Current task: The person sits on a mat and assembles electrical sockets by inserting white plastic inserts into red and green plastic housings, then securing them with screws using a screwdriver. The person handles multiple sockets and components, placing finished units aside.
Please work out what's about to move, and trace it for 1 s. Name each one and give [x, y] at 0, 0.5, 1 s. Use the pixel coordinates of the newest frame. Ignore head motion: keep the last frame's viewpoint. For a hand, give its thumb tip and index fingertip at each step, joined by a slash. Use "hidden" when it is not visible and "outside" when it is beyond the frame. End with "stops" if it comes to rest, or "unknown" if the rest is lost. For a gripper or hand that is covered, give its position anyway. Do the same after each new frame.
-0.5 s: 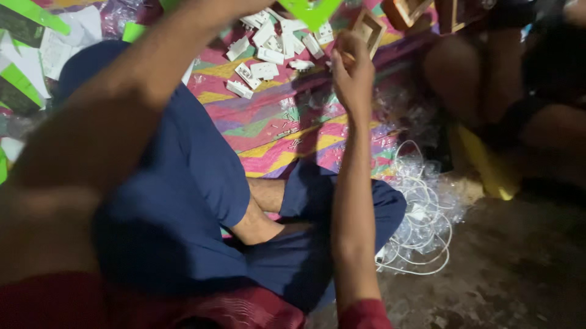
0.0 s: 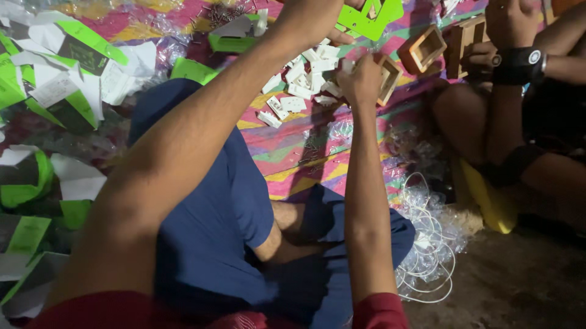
white plastic socket insert: [348, 67] [368, 60] [368, 64]
right hand: [343, 59]/[357, 51] [372, 75]/[381, 61] [366, 79]/[365, 72]

